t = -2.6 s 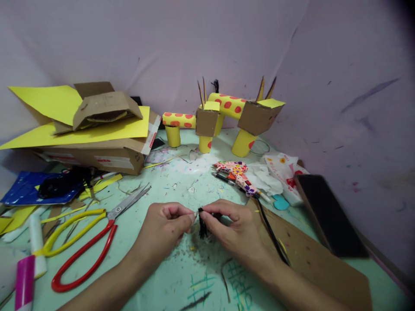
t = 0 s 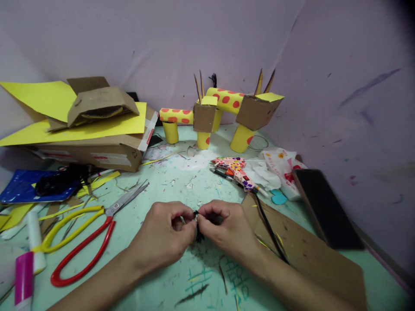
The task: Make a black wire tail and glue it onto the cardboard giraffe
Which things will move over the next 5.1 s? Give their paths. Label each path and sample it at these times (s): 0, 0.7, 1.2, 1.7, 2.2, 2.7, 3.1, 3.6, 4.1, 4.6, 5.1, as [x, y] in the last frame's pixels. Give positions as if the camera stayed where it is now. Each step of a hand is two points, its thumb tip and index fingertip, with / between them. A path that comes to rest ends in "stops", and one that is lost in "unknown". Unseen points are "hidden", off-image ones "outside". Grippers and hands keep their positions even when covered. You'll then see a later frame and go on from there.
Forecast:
black wire tassel tail: [198, 228] [204, 219] [198, 222] [206, 221] [193, 223] [194, 226] [191, 229] [193, 233] [206, 226] [203, 220] [202, 231]
left hand: [194, 221]/[195, 231] [193, 206]/[189, 220] [196, 212]/[193, 226] [194, 210]/[194, 230] [192, 214]/[191, 230] [190, 204]/[183, 222] [190, 208]/[183, 225] [189, 210]/[181, 224] [189, 206]/[180, 223] [188, 210]/[191, 224] [186, 211]/[190, 223]
right hand: [200, 218]/[195, 220] [202, 208]/[202, 211] [200, 211]/[195, 212] [199, 220]/[195, 222] [199, 223]/[195, 226] [197, 227]/[195, 229] [195, 225]/[194, 232] [196, 230]/[198, 238] [201, 224]/[196, 227] [200, 219]/[194, 223] [200, 220]/[195, 223]

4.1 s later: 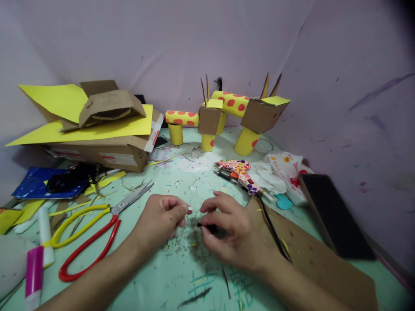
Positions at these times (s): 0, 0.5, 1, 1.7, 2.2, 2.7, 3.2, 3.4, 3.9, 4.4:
left hand: [194, 207]/[185, 224] [193, 211]/[195, 225] [191, 212]/[194, 224] [197, 213]/[192, 229] [191, 214]/[191, 229] [194, 203]/[193, 209] [192, 218]/[202, 212] [193, 219]/[201, 216] [193, 215]/[199, 221] [187, 202]/[188, 212]
right hand: [206, 226]/[201, 229] [205, 220]/[198, 224] [204, 221]/[200, 225] [205, 218]/[205, 219] [203, 222]/[199, 225] [202, 215]/[204, 214] [205, 216]/[206, 213] [204, 218]/[204, 216] [204, 219]/[203, 217] [203, 220]/[202, 219]

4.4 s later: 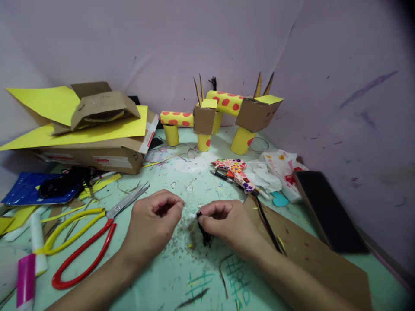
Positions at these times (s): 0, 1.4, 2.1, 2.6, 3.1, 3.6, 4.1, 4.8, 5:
black wire tassel tail: [205, 232] [206, 238] [206, 256] [208, 257] [208, 250] [209, 243] [210, 229] [207, 236] [206, 241]
left hand: [182, 203]/[183, 213] [185, 222]/[195, 225] [194, 235]/[189, 244] [200, 240]/[203, 243] [196, 231]/[192, 240] [195, 225]/[195, 230] [188, 210]/[186, 209] [188, 223]/[189, 234] [187, 226]/[192, 227]
right hand: [199, 221]/[198, 220] [195, 227]/[196, 225] [199, 246]/[195, 250] [195, 248]/[198, 253] [198, 243]/[199, 243] [195, 224]/[198, 232] [201, 210]/[201, 218] [199, 218]/[198, 229] [196, 224]/[196, 234]

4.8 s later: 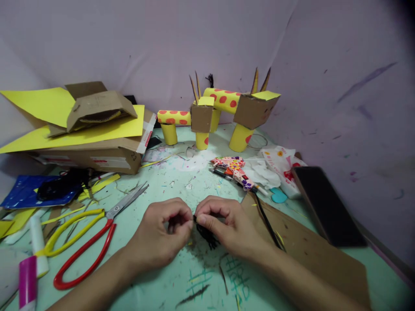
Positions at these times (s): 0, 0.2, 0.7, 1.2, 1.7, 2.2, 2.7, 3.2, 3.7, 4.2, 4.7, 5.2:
black wire tassel tail: [206, 234] [205, 239] [203, 239] [209, 244] [205, 239] [192, 221] [193, 221] [215, 219] [216, 230] [209, 234] [206, 219] [210, 221]
left hand: [187, 221]/[189, 232] [187, 224]/[191, 226] [189, 220]/[192, 228] [191, 228]/[199, 228] [184, 226]/[196, 227] [183, 219]/[192, 225] [186, 221]/[192, 228] [184, 202]/[185, 203] [191, 222]/[203, 221] [190, 228]/[189, 234] [181, 198]/[183, 218] [189, 219]/[190, 231]
right hand: [198, 216]/[197, 227] [195, 223]/[195, 232] [191, 220]/[198, 226] [196, 228]/[204, 228] [195, 222]/[199, 230] [186, 229]/[184, 223] [193, 222]/[190, 224] [202, 209]/[204, 216] [203, 224]/[200, 229] [199, 231]/[196, 237] [197, 222]/[196, 229] [194, 226]/[194, 232]

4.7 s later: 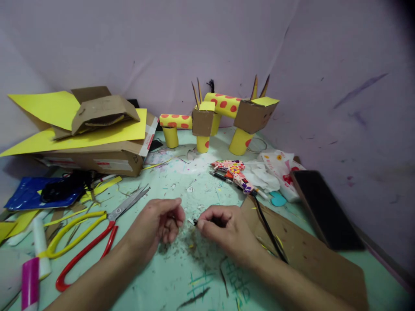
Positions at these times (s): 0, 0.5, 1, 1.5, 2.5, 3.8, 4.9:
black wire tassel tail: [207, 222] [211, 223] [208, 230] [210, 234] [207, 219] [191, 252] [198, 205]
left hand: [183, 201]/[184, 221] [191, 221]/[191, 234] [189, 203]/[187, 222] [190, 219]/[193, 229] [205, 217]/[208, 216] [186, 212]/[189, 238] [114, 183]/[116, 164]
right hand: [198, 225]/[197, 232] [195, 228]/[196, 234] [198, 221]/[199, 229] [195, 224]/[196, 230] [200, 209]/[204, 220] [194, 229]/[194, 238] [212, 201]/[214, 208]

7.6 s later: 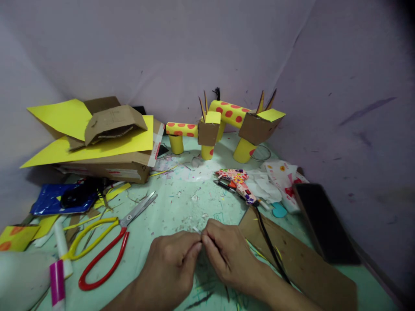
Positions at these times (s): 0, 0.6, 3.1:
left hand: [197, 244]/[205, 253] [197, 234]/[196, 247] unknown
right hand: [204, 239]/[207, 252] [206, 233]/[198, 229] [215, 140]/[227, 102]

